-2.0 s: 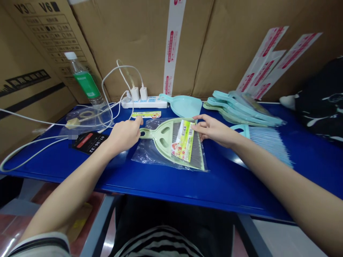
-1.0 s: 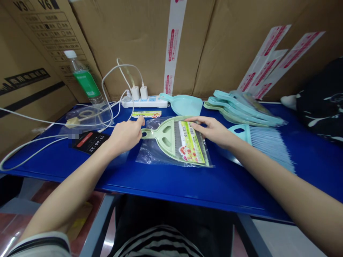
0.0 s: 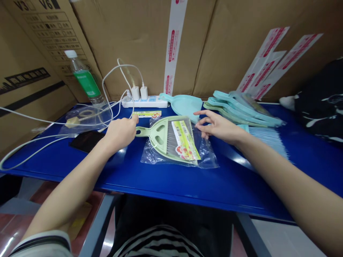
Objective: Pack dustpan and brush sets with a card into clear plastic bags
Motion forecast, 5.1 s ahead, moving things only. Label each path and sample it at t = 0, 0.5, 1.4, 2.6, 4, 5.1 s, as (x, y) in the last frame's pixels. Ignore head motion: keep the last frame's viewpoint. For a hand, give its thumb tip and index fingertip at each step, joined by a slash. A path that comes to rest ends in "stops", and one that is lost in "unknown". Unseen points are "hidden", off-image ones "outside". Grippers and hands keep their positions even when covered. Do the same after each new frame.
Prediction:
yellow-green printed card: (185, 140) (185, 143) (185, 144) (181, 143) (178, 143) (176, 143)
left hand: (131, 128)/(133, 122) (130, 124)/(132, 120) (126, 131)/(130, 131) (128, 131)/(130, 131) (136, 135)/(142, 124) (141, 132)/(149, 123)
right hand: (194, 128)/(191, 117) (199, 131)/(195, 132) (187, 139)/(200, 141) (180, 140)/(177, 134) (191, 143)/(183, 134) (195, 130)/(193, 129)

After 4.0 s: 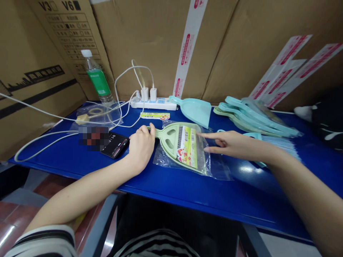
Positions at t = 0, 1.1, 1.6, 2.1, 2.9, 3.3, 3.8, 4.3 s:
green dustpan and brush set: (178, 144) (178, 144) (178, 143) (178, 142) (186, 144) (189, 145) (186, 145) (185, 145)
yellow-green printed card: (187, 146) (185, 147) (188, 145) (187, 145) (193, 150) (193, 150) (190, 151) (187, 151)
clear plastic bag: (191, 151) (189, 152) (193, 152) (193, 152) (196, 160) (195, 158) (193, 158) (190, 157)
left hand: (145, 135)/(151, 124) (151, 133)/(158, 125) (189, 185)/(194, 168) (175, 163)/(182, 167) (170, 159)/(174, 165) (168, 153)/(168, 156) (164, 151)/(166, 151) (160, 149)/(163, 150)
right hand: (202, 148)/(192, 138) (206, 134)/(202, 133) (205, 128)/(197, 123) (208, 131)/(203, 131) (215, 150)/(202, 140) (215, 156)/(209, 153) (212, 159)/(211, 156) (211, 161)/(209, 157)

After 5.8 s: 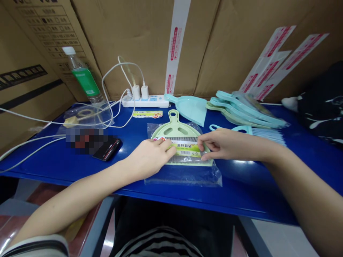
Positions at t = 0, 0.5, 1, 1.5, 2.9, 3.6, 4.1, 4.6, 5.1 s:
left hand: (163, 153)/(164, 154) (163, 154)/(165, 154) (162, 155)/(166, 154) (161, 156)/(165, 156) (167, 163)/(164, 164) (171, 161)/(168, 161) (166, 163)/(167, 165) (170, 163)/(167, 165) (169, 182)/(167, 170)
right hand: (197, 159)/(205, 155) (198, 161)/(205, 155) (202, 165)/(205, 156) (204, 167)/(207, 158) (197, 167)/(195, 163) (198, 161)/(205, 166) (194, 164)/(199, 170) (191, 164)/(197, 168) (192, 164)/(193, 164)

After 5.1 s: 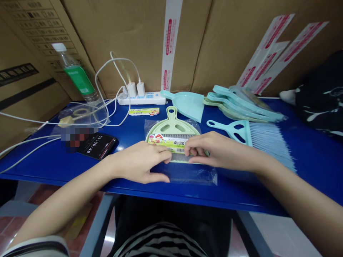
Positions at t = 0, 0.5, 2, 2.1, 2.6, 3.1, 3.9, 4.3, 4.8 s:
clear plastic bag: (177, 152) (178, 151) (176, 145) stops
left hand: (166, 179)/(164, 167) (158, 173)/(159, 173) (164, 159)/(159, 160) (164, 158)/(159, 159) (164, 157)/(159, 157) (164, 157)/(159, 158) (164, 158)/(161, 158) (163, 155)/(161, 157) (163, 155)/(161, 158)
right hand: (188, 161)/(190, 160) (188, 161)/(186, 158) (194, 162)/(202, 166) (194, 161)/(202, 166) (192, 160)/(200, 165) (188, 157)/(197, 164) (187, 153)/(192, 158) stops

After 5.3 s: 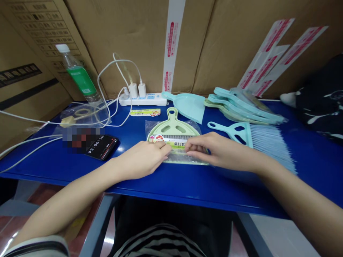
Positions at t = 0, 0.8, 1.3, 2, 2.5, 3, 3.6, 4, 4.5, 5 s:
left hand: (164, 155)/(162, 158) (163, 156)/(163, 157) (160, 155)/(160, 157) (156, 151)/(158, 153) (154, 149)/(158, 151) (154, 147)/(161, 147) (147, 141)/(156, 142) (155, 145)/(170, 148) (156, 146)/(171, 148) (158, 146)/(171, 147)
right hand: (186, 153)/(189, 159) (186, 154)/(187, 155) (186, 154)/(183, 152) (190, 151)/(177, 146) (193, 145)/(177, 140) (196, 145)/(177, 141) (200, 148)/(180, 144) (200, 147)/(182, 146) (203, 145)/(187, 146) (189, 147)/(173, 151)

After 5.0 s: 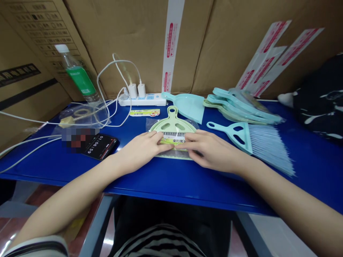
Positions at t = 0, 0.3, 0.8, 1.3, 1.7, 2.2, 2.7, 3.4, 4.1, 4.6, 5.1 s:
left hand: (158, 146)/(171, 148) (157, 146)/(170, 147) (157, 146)/(170, 147) (159, 147)/(169, 147) (156, 145)/(168, 147) (139, 141)/(157, 146) (132, 139)/(149, 146) (152, 141)/(147, 144) (145, 141)/(148, 139) (152, 138)/(152, 138) (160, 150)/(171, 152)
right hand: (189, 147)/(173, 151) (190, 148)/(173, 149) (192, 148)/(174, 149) (192, 147)/(174, 150) (196, 146)/(182, 151) (207, 144)/(190, 153) (210, 142)/(196, 152) (198, 144)/(207, 151) (203, 146)/(202, 144) (194, 142)/(186, 143) (188, 148)/(172, 149)

